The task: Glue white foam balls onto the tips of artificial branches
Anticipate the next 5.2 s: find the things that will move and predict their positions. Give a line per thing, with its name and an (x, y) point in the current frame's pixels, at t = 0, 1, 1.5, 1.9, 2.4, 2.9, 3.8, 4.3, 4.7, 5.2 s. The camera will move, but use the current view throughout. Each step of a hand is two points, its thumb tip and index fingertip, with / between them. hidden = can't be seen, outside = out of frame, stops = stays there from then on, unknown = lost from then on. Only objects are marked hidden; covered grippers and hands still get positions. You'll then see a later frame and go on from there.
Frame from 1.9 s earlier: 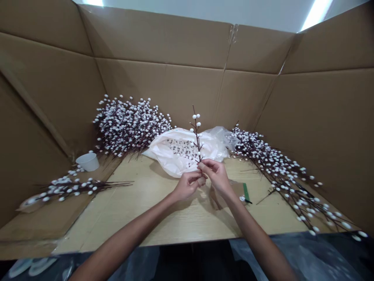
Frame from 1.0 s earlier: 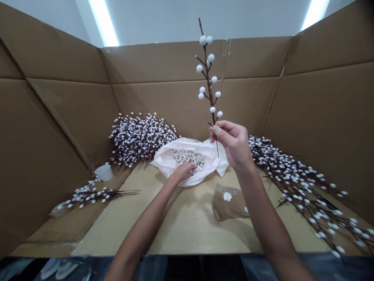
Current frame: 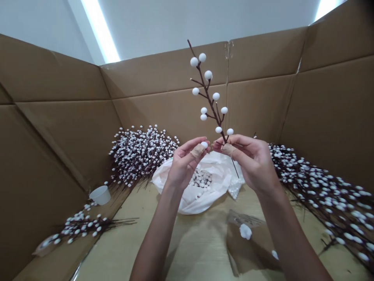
brown artificial branch with white balls: (212, 107) (194, 114) (187, 119) (186, 119) (183, 123) (184, 122) (168, 136) (161, 141) (161, 135) (159, 139)
white foam ball: (204, 145) (205, 147) (205, 150) (205, 152) (206, 151) (207, 151) (191, 159) (183, 162) (181, 164) hidden
left hand: (203, 147)/(204, 141) (206, 149)/(202, 143) (207, 153)/(203, 147) (209, 155)/(204, 149) (208, 155)/(202, 149) (208, 155)/(204, 148) (175, 140)/(178, 139) (169, 146)/(172, 146) (164, 146)/(170, 140) (170, 146)/(169, 152)
right hand: (221, 147)/(220, 147) (214, 154)/(212, 153) (214, 156)/(208, 152) (213, 157)/(207, 154) (215, 158)/(207, 155) (215, 157)/(207, 155) (199, 164)/(195, 163) (194, 168)/(188, 167) (187, 170)/(185, 170) (183, 176)/(180, 174)

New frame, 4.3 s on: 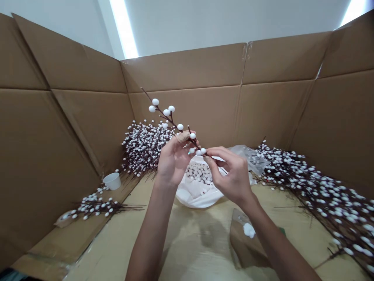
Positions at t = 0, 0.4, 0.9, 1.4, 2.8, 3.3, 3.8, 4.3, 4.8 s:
brown artificial branch with white balls: (181, 131) (182, 125) (179, 129) (183, 131) (194, 141) (204, 146) (214, 147) (213, 147) (217, 151)
white foam ball: hidden hidden hidden hidden (224, 150) (232, 146) (237, 148) (234, 147) (239, 144)
left hand: (188, 136)/(191, 136) (185, 135)/(190, 130) (190, 135)/(189, 141) (194, 141)/(192, 143) (204, 155)/(199, 155) (214, 158)/(207, 158) (225, 161)/(217, 164) (222, 159)/(217, 159) (226, 163)/(220, 166)
right hand: (207, 160)/(202, 158) (202, 161)/(199, 161) (197, 165)/(194, 163) (213, 168)/(211, 173) (227, 150)/(221, 145) (234, 143)/(228, 145) (236, 146)/(234, 150) (240, 136)/(230, 143) (244, 143)/(236, 143)

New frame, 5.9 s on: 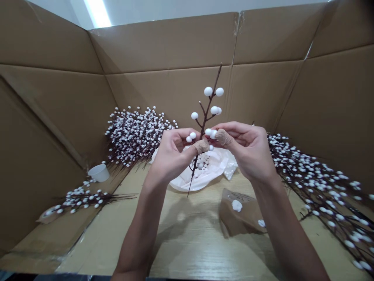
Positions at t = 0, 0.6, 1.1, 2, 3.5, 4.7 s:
brown artificial branch with white balls: (202, 133) (199, 135) (201, 134) (181, 131) (171, 143) (180, 152)
left hand: (218, 148)/(201, 152) (217, 148)/(197, 152) (217, 145)/(203, 151) (178, 121)/(180, 116) (177, 126)/(174, 127) (190, 135)/(188, 137)
right hand: (214, 134)/(211, 132) (208, 137)/(206, 134) (209, 136)/(207, 134) (186, 182)/(193, 188) (200, 165)/(201, 170) (210, 173)/(202, 174)

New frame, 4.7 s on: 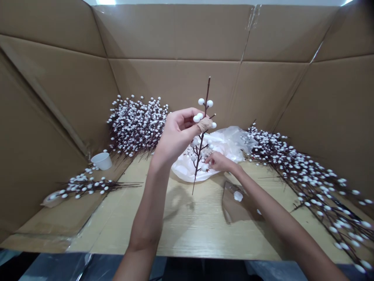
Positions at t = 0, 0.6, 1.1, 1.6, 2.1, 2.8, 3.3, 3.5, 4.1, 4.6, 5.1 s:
brown artificial branch with white balls: (202, 139) (199, 148) (208, 150) (212, 150) (211, 150) (209, 150) (208, 150) (207, 150) (219, 155) (210, 156) (201, 157)
white foam ball: hidden (214, 142) (237, 121) (236, 121) (232, 124) (227, 126) (225, 127) (224, 127) (223, 128) (218, 131) (210, 131)
left hand: (213, 124)/(210, 126) (213, 127)/(210, 128) (223, 133)/(219, 132) (230, 132)/(223, 132) (227, 134)/(224, 134) (225, 133)/(222, 134) (224, 134)/(222, 135) (224, 133)/(221, 134) (218, 134)/(215, 118) (213, 120)/(211, 119) (205, 116)/(204, 114)
right hand: (213, 166)/(205, 166) (213, 148)/(213, 142) (240, 123)/(236, 119) (241, 121)/(236, 119) (236, 124)/(232, 123) (229, 125)/(228, 128) (226, 127)/(227, 129) (226, 127)/(227, 129) (224, 128)/(223, 126) (222, 131)/(219, 128) (209, 161)/(207, 163)

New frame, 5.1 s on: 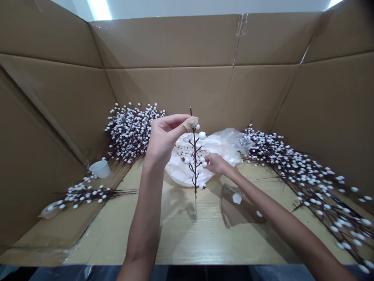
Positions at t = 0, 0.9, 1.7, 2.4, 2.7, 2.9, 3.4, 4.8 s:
brown artificial branch with white balls: (195, 162) (194, 173) (200, 172) (195, 180) (197, 173) (197, 173) (195, 175) (138, 151)
white foam ball: (202, 136) (206, 153) (214, 161) (212, 160) (211, 158) (212, 157) (210, 154) hidden
white foam ball: hidden (223, 128) (232, 127) (227, 133) (224, 131) (223, 132) (220, 132) (103, 90)
left hand: (196, 122)/(196, 120) (209, 135)/(208, 135) (224, 145)/(226, 143) (222, 145)/(226, 144) (219, 142)/(225, 143) (218, 141)/(224, 143) (216, 139)/(221, 142) (97, 106)/(103, 109)
right hand: (207, 165)/(205, 167) (228, 132)/(224, 126) (234, 132)/(230, 124) (228, 137)/(226, 131) (224, 136)/(222, 130) (223, 136)/(221, 131) (220, 137)/(218, 131) (154, 195)/(161, 203)

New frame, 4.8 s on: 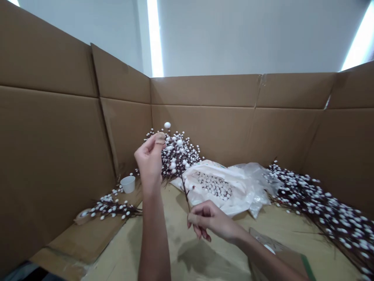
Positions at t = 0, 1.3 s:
brown artificial branch with white balls: (180, 172) (158, 155)
left hand: (163, 135)/(163, 136) (79, 155)/(76, 162)
right hand: (187, 217)/(190, 229) (155, 158)/(159, 162)

